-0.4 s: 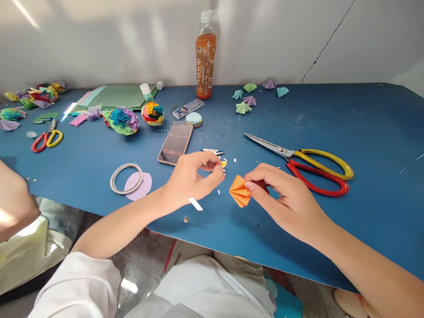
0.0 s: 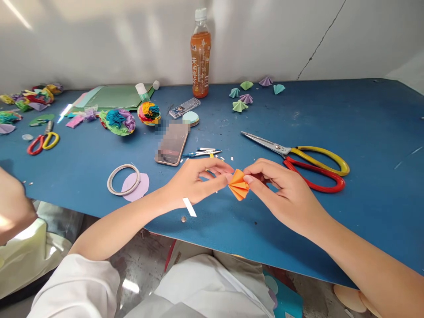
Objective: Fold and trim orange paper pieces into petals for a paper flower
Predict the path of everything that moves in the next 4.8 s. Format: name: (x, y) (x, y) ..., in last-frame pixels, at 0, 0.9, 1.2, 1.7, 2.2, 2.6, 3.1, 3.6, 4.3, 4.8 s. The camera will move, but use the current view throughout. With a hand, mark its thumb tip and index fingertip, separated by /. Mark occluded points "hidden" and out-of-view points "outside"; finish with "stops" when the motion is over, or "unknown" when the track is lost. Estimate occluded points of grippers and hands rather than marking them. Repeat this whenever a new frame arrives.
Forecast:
orange pleated paper petal: (238, 185) (229, 189) (234, 191) (237, 192) (236, 194) (235, 194) (233, 188) (232, 188) (236, 185) (236, 178)
white tape strip: (189, 207) (195, 209) (194, 213) (193, 211) (193, 214) (198, 216) (198, 214) (196, 212) (189, 203) (195, 211)
left hand: (230, 175)/(234, 175) (231, 181)/(231, 184) (234, 181)/(235, 183) (237, 181)/(238, 184) (238, 185)/(238, 188) (237, 190)/(235, 188) (234, 186)/(236, 184) (234, 187)/(232, 188) (240, 186)/(231, 179) (237, 189)/(233, 184)
right hand: (244, 176)/(240, 181) (235, 186)/(235, 189) (239, 181)/(240, 185) (241, 180)/(244, 185) (241, 182)/(246, 186) (239, 184)/(237, 188) (240, 183)/(237, 185) (242, 185)/(236, 188) (244, 191)/(233, 177) (242, 192)/(238, 184)

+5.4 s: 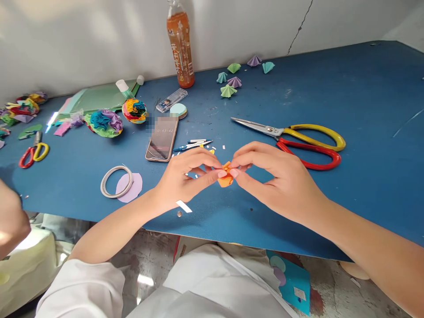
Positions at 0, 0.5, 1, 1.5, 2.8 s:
orange pleated paper petal: (226, 176) (225, 176) (226, 177) (218, 172) (209, 154)
large red and yellow scissors: (288, 138) (288, 138) (288, 138) (286, 137) (289, 165)
white tape strip: (184, 207) (187, 206) (190, 206) (182, 201) (182, 167)
left hand: (225, 175)/(224, 174) (226, 181)/(222, 176) (226, 179)/(223, 176) (219, 170)/(220, 170) (202, 144)/(207, 147)
right hand: (234, 169)/(230, 173) (230, 170)/(228, 177) (226, 171)/(225, 178) (291, 143)/(304, 142) (271, 173)/(290, 135)

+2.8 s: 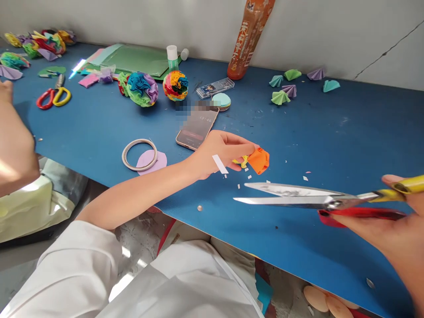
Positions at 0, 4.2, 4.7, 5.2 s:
orange pleated paper petal: (258, 161) (261, 181) (260, 173) (251, 164)
large red and yellow scissors: (351, 201) (323, 201) (336, 178) (345, 162)
white tape strip: (219, 164) (222, 185) (221, 177) (223, 181)
left hand: (254, 147)/(260, 153) (262, 171)/(261, 177) (261, 164)/(263, 173) (253, 153)/(253, 158)
right hand: (327, 203)/(354, 168) (322, 215)/(333, 187) unknown

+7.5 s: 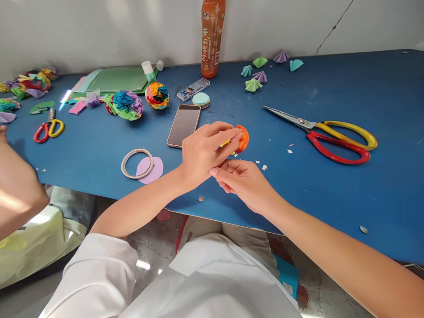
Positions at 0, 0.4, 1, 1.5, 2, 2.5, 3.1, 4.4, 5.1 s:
orange pleated paper petal: (241, 139) (243, 138) (240, 140) (235, 141) (248, 143) (259, 155) (264, 160) (259, 158) (257, 153)
white tape strip: hidden hidden hidden hidden (207, 169) (215, 182) hidden hidden hidden
small snippet of tape: hidden hidden hidden hidden (232, 179) (269, 149) (262, 137) (258, 138) (258, 136)
left hand: (239, 133)/(241, 138) (239, 128)/(245, 133) (238, 131)/(243, 137) (235, 131)/(239, 137) (247, 131)/(250, 137) (262, 154)/(261, 151) (262, 160)/(261, 158) (260, 163)/(257, 163) (258, 158)/(257, 158)
right hand: (205, 168)/(224, 183) (206, 169)/(213, 176) (208, 166)/(213, 175) (208, 166)/(223, 178) (232, 180)/(231, 185) (271, 148)/(259, 154) (274, 158)/(253, 139) (292, 148)/(250, 143) (295, 135)/(254, 141)

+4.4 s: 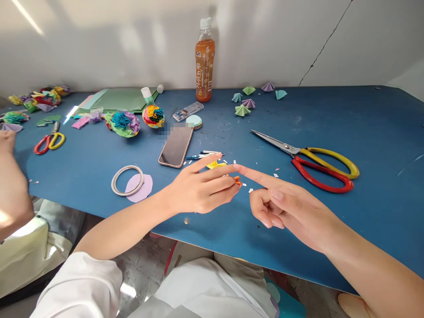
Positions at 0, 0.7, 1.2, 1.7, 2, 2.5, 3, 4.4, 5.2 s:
orange pleated paper petal: (237, 183) (234, 178) (237, 189) (237, 190) (241, 202) (241, 196) (242, 200) (248, 215) (243, 198)
white tape strip: hidden hidden hidden (195, 211) hidden hidden hidden hidden (197, 219)
small snippet of tape: (235, 164) (236, 161) (246, 173) (245, 180) (239, 176) (239, 172) (238, 177) (249, 183) (245, 186)
left hand: (237, 188)/(235, 187) (235, 184)/(234, 183) (241, 189)/(235, 188) (239, 190)/(238, 188) (244, 205)/(241, 201) (243, 198)/(239, 195) (245, 204)/(242, 199) (248, 214)/(248, 211) (243, 198)/(242, 196)
right hand: (259, 178)/(232, 166) (264, 165)/(235, 164) (248, 174)/(249, 176) (247, 179)/(244, 180) (246, 181)/(238, 176) (245, 184)/(235, 174) (245, 184)/(236, 178) (251, 183)/(246, 185) (248, 188)/(242, 193)

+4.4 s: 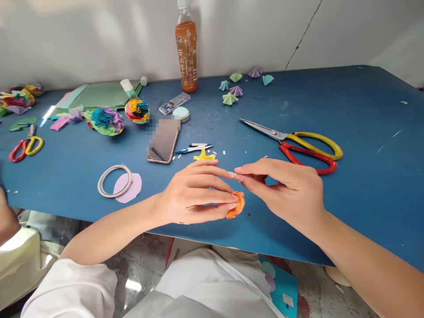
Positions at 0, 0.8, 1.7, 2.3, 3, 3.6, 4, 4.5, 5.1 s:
orange pleated paper petal: (235, 205) (230, 189) (229, 188) (231, 188) (233, 187) (227, 181) (227, 183) (226, 184) (228, 179)
white tape strip: hidden (185, 215) (184, 213) (187, 215) (182, 217) (186, 211) (186, 209) (187, 211) (183, 196)
left hand: (235, 204)/(234, 202) (230, 188)/(229, 186) (230, 190)/(232, 188) (231, 189)/(233, 189) (232, 190)/(233, 188) (228, 183)/(228, 179) (228, 180)/(228, 178) (229, 182)/(225, 181) (208, 158)/(211, 162)
right hand: (237, 173)/(232, 175) (234, 178)/(230, 183) (239, 177)/(235, 184) (237, 175)/(234, 180) (236, 176)/(230, 183) (235, 177)/(226, 181) (236, 180)/(225, 181) (234, 181)/(224, 182) (235, 171)/(230, 182)

